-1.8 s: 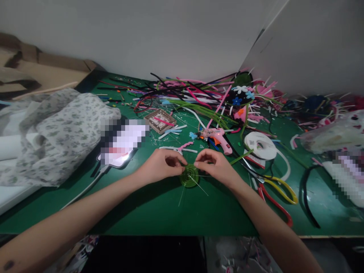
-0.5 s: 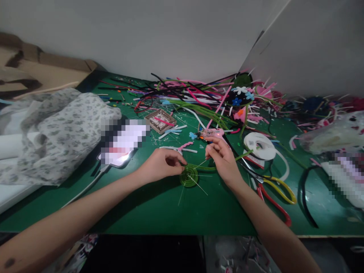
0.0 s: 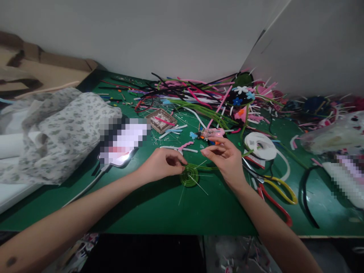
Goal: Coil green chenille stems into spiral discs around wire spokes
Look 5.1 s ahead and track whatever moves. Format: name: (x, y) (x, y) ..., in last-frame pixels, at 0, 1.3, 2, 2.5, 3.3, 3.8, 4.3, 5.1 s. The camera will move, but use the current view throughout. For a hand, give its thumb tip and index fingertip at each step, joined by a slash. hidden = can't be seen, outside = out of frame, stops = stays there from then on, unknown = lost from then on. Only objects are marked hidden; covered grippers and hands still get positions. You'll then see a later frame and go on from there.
right hand: (204, 151)/(208, 140) (205, 153)/(206, 140) (196, 165)/(190, 155) (208, 151)/(201, 144) (194, 165)/(189, 162) (213, 150)/(212, 141) (223, 139)/(232, 133) (203, 166)/(211, 160)

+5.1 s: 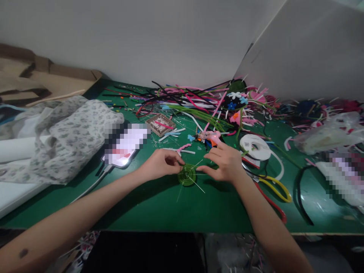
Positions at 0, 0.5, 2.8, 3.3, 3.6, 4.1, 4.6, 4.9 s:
green chenille spiral disc on wire spokes: (187, 175) (187, 175) (185, 171) (185, 168) (185, 169) (185, 172) (185, 174) (186, 171)
left hand: (182, 171)/(183, 166) (181, 170)/(184, 166) (179, 165)/(180, 163) (180, 163)/(180, 161) (180, 163)/(180, 160) (181, 166)/(181, 162) (182, 169)/(181, 166) (180, 165)/(181, 164)
right hand: (200, 165)/(207, 160) (226, 139)/(231, 157) unknown

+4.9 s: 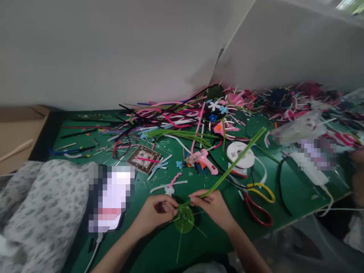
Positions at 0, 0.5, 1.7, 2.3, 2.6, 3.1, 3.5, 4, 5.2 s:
green chenille spiral disc on wire spokes: (184, 219) (181, 214) (187, 249) (176, 233) (162, 217) (164, 215) (162, 214) (166, 210) (165, 212)
left hand: (178, 214)/(178, 209) (176, 208)/(174, 205) (165, 239)/(174, 250) (151, 268)/(171, 254) (140, 265)/(167, 233) (152, 270)/(173, 235) (158, 256)/(175, 234) (158, 260)/(175, 229) (164, 256)/(176, 233)
right hand: (192, 199)/(189, 198) (184, 202)/(184, 200) (205, 242)/(198, 251) (206, 207)/(195, 196) (268, 157)/(265, 149) (193, 211)/(186, 197) (166, 221)/(167, 218) (188, 189)/(189, 201) (165, 216)/(189, 218)

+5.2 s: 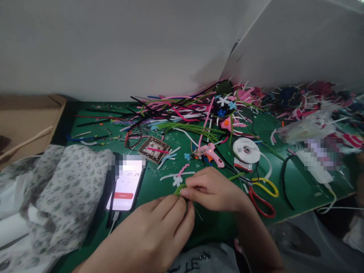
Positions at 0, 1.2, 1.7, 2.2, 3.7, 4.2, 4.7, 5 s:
green chenille spiral disc on wire spokes: (181, 191) (184, 195) (188, 193) (180, 192) (187, 199) stops
left hand: (185, 222)/(192, 209) (191, 227)/(198, 211) (188, 227)/(192, 217) (188, 224)/(191, 215) (191, 234)/(191, 223) (192, 236)/(193, 225) (189, 238)/(192, 227) (191, 236)/(191, 224)
right hand: (181, 195)/(202, 198) (192, 200)/(185, 190) (200, 189)/(207, 193) (190, 203)/(186, 190) (203, 194)/(216, 199) (189, 191)/(198, 191) (214, 165)/(227, 167) (224, 163)/(224, 160)

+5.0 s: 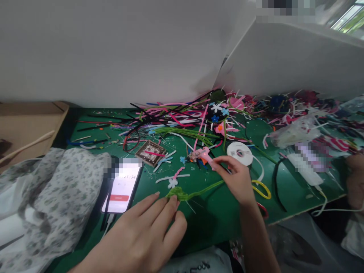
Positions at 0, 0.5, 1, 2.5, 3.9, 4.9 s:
green chenille spiral disc on wire spokes: (177, 193) (182, 205) (179, 197) (186, 196) (184, 189) (180, 174)
left hand: (178, 225)/(181, 218) (184, 245)/(185, 233) (181, 235)/(184, 225) (155, 187)/(148, 177) (183, 183)/(187, 172) (179, 164)/(178, 162)
right hand: (214, 164)/(215, 161) (182, 198)/(178, 193) (193, 170)/(193, 160) (194, 189)/(191, 189) (194, 179)/(191, 183) (191, 177)/(189, 167)

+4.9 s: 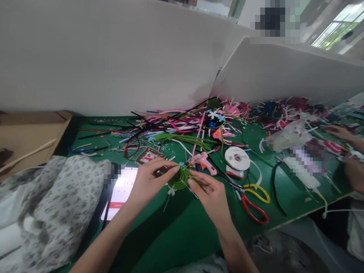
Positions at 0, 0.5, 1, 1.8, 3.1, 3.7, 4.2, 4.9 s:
green chenille spiral disc on wire spokes: (179, 178) (181, 179) (183, 176) (184, 195) (172, 178) (170, 182) (167, 171) (177, 178)
left hand: (178, 168)/(178, 167) (179, 169)/(179, 168) (184, 176)/(183, 165) (175, 175)/(177, 166) (170, 174)/(170, 173) (170, 172)/(169, 176) (166, 164)/(165, 166) (176, 170)/(175, 172)
right hand: (190, 181)/(188, 172) (191, 180)/(188, 171) (193, 176)/(192, 170) (189, 187)/(186, 184) (202, 179)/(196, 176) (211, 163)/(205, 159) (201, 165)/(206, 158) (201, 169)/(204, 161)

